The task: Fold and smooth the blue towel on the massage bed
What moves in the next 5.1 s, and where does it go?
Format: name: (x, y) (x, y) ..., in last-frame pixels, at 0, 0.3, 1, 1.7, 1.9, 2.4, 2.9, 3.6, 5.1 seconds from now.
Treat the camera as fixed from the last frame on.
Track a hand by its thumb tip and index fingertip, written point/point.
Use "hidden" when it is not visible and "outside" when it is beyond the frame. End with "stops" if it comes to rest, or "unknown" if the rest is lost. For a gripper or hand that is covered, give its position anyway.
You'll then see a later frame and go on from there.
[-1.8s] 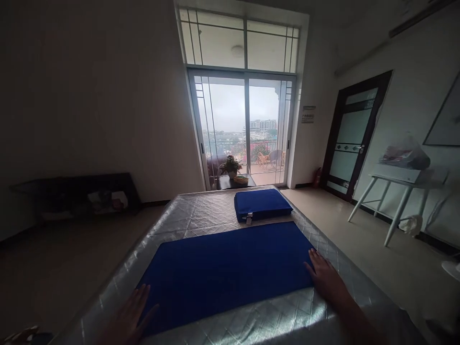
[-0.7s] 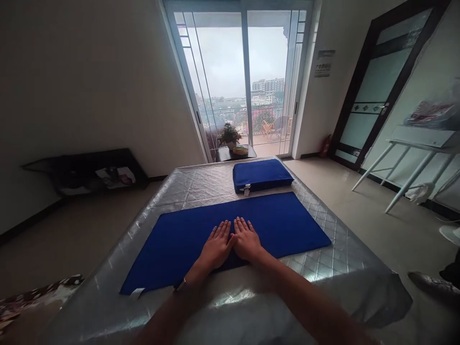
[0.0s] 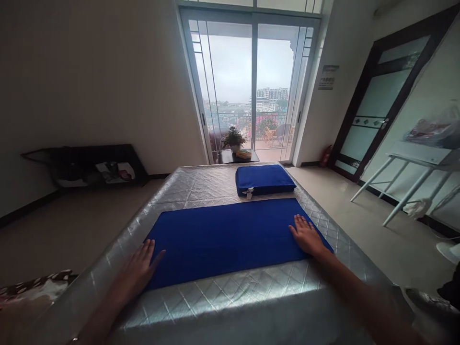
right hand: (290, 229)/(293, 218) (300, 228)/(304, 218) (299, 228)/(303, 218) (302, 230)/(306, 220) (303, 230)/(306, 220) (238, 214)/(241, 206) (246, 210)/(250, 202) (278, 207)/(283, 200) (252, 209)/(255, 202)

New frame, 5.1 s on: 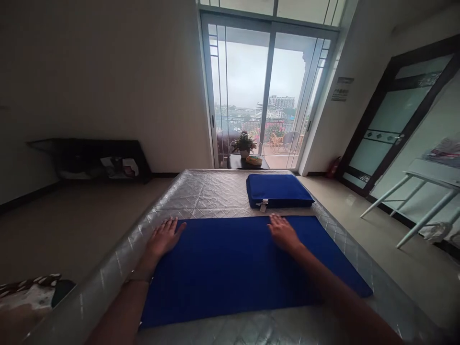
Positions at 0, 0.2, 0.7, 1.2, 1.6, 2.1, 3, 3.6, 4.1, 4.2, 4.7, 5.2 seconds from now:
left hand: (183, 226)/(175, 218) (183, 225)/(175, 218) (183, 226)/(175, 218) (184, 224)/(174, 217) (254, 232)/(248, 220) (184, 231)/(174, 222) (181, 232)/(171, 224) (180, 232)/(171, 225) (177, 233)/(174, 228) (177, 234)/(171, 227) (248, 228)/(244, 218) (206, 228)/(207, 221)
right hand: (270, 225)/(271, 216) (240, 228)/(245, 217) (302, 223)/(308, 216) (306, 223)/(312, 216) (306, 223)/(312, 216) unknown

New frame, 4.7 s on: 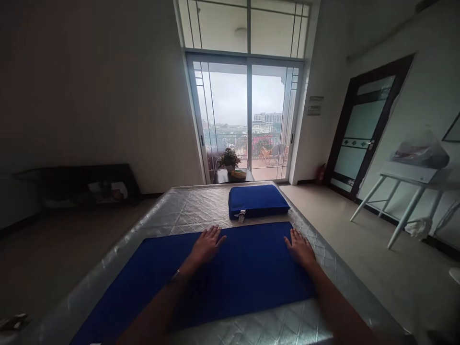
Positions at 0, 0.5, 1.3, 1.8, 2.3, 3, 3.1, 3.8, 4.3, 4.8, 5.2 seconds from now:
left hand: (224, 239)/(221, 230) (183, 244)/(186, 237) (181, 243)/(178, 234) (180, 243)/(178, 234) (179, 243)/(177, 234) (179, 242)/(177, 234) (179, 242)/(177, 234) (180, 242)/(178, 234) (179, 243)/(177, 234) (164, 243)/(159, 237) (164, 243)/(159, 236)
right hand: (286, 238)/(292, 229) (286, 238)/(292, 230) (221, 240)/(227, 230) (281, 231)/(286, 224) unknown

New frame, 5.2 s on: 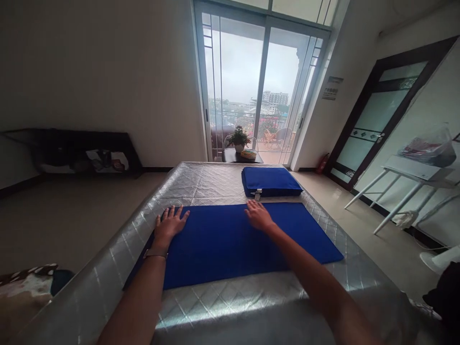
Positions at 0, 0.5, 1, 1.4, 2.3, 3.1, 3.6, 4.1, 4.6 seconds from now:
left hand: (188, 212)/(181, 206) (186, 213)/(179, 206) (185, 213)/(177, 206) (234, 214)/(228, 206) (183, 215)/(176, 208) stops
right hand: (245, 211)/(246, 202) (280, 210)/(281, 203) (295, 210)/(298, 203) unknown

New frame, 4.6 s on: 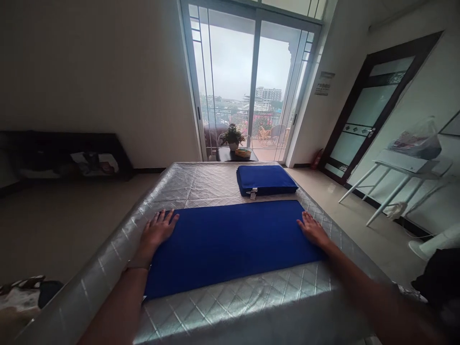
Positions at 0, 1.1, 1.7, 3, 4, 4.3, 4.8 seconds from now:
left hand: (177, 216)/(172, 210) (177, 216)/(172, 210) (220, 226)/(217, 217) (154, 282)/(160, 264) (148, 280)/(152, 265) (233, 259)/(227, 240) (193, 253)/(181, 238)
right hand: (297, 221)/(302, 213) (284, 235)/(287, 224) (306, 236)/(309, 224) (241, 250)/(245, 232) (309, 245)/(307, 232) stops

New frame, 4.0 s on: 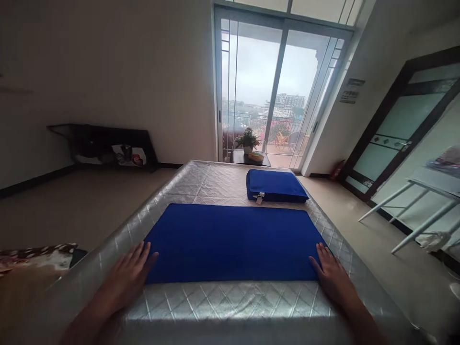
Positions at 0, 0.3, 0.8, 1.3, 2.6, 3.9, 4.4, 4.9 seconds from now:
left hand: (151, 265)/(158, 252) (229, 261)/(227, 241) (194, 248)/(186, 231) (167, 246)/(165, 232) (230, 240)/(223, 227) unknown
right hand: (314, 261)/(314, 247) (314, 263)/(312, 248) (313, 260)/(316, 246) (280, 246)/(283, 234) (309, 246)/(314, 235) (234, 230)/(241, 218) (291, 231)/(297, 223) (303, 233)/(309, 224)

